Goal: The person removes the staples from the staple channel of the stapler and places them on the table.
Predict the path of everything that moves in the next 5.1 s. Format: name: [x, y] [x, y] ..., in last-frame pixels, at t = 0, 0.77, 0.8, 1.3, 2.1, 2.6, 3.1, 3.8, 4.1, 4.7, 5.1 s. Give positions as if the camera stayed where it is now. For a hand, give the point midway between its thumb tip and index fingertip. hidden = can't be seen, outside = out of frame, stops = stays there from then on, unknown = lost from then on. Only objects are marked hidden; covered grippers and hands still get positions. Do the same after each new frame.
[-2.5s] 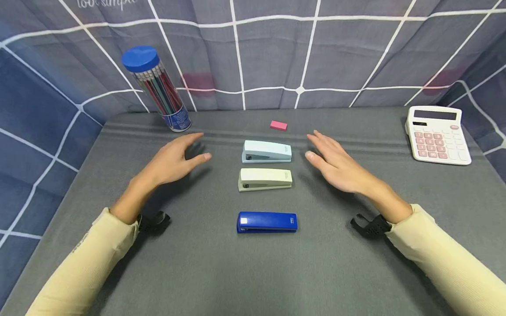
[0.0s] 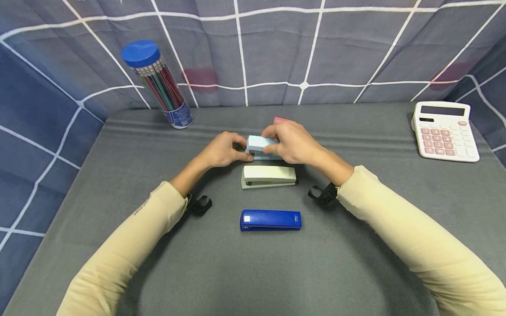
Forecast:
light blue stapler: [262, 147] [271, 151] [272, 151] [277, 151] [290, 151] [290, 152] [285, 152] [261, 153] [261, 153] [258, 153] [263, 156]
right hand: [261, 146] [267, 135] [268, 134] [282, 128] [327, 143] [319, 137] [284, 139] [264, 152] [261, 155] [259, 152] [258, 146]

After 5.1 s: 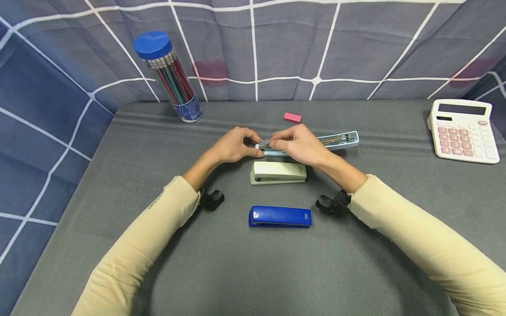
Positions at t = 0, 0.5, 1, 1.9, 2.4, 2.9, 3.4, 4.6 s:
light blue stapler: [273, 152] [271, 152] [270, 152] [270, 153] [270, 152] [270, 152] [272, 152] [291, 149]
silver strip of staples: [265, 142] [263, 142] [263, 142] [262, 142] [262, 142] [263, 143] [268, 142] [306, 139]
right hand: [268, 142] [261, 141] [259, 138] [261, 142] [260, 142] [268, 145] [279, 144] [300, 141]

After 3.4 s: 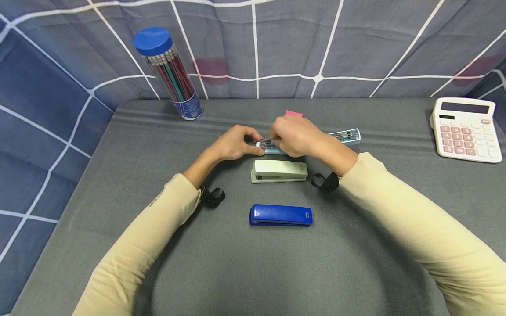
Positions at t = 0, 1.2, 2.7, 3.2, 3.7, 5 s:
light blue stapler: [273, 150] [293, 147] [304, 146] stops
silver strip of staples: [269, 140] [308, 137] [379, 157] stops
right hand: [280, 142] [302, 140] [376, 159] [375, 159] [376, 156] [297, 171]

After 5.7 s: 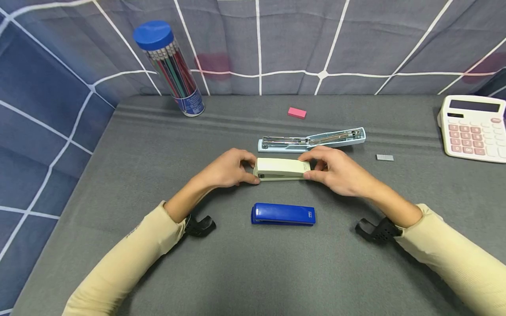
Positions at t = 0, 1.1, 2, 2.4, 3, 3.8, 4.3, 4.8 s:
pale green stapler: [282, 169] [273, 167] [306, 171] [308, 171] [302, 172] [277, 174] [274, 174] [270, 175]
right hand: [301, 171] [270, 159] [350, 160] [352, 164] [311, 174] [280, 179] [276, 178] [274, 177]

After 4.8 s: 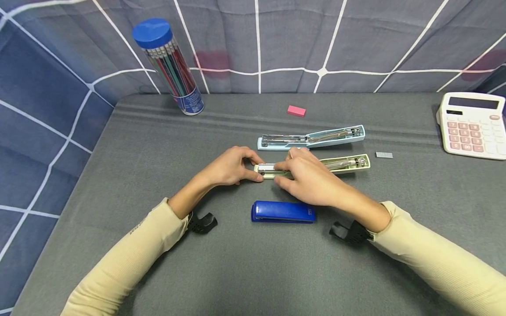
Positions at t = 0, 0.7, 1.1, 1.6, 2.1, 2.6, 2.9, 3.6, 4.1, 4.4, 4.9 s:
pale green stapler: [270, 173] [269, 173] [339, 164] [339, 164] [339, 164] [339, 164] [339, 164] [343, 162] [343, 163] [343, 163] [293, 172]
silver strip of staples: [267, 167] [267, 167] [266, 166] [263, 165] [263, 164] [263, 163] [263, 164] [264, 165] [265, 166] [266, 164] [286, 158]
right hand: [274, 175] [272, 176] [267, 170] [259, 168] [257, 166] [257, 167] [258, 168] [263, 168] [265, 171] [266, 166] [282, 162]

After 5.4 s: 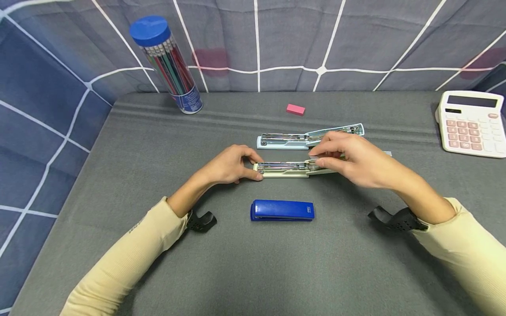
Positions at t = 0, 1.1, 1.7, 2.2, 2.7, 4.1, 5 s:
dark blue stapler: [282, 210] [282, 210] [282, 210] [282, 210] [282, 210] [283, 210] [266, 209]
silver strip of staples: [315, 157] [385, 162] [386, 174] stops
left hand: [261, 172] [261, 171] [261, 171] [260, 171] [261, 171] [255, 215] [258, 216]
right hand: [312, 160] [383, 165] [386, 175] [391, 170] [324, 200] [293, 212] [267, 218]

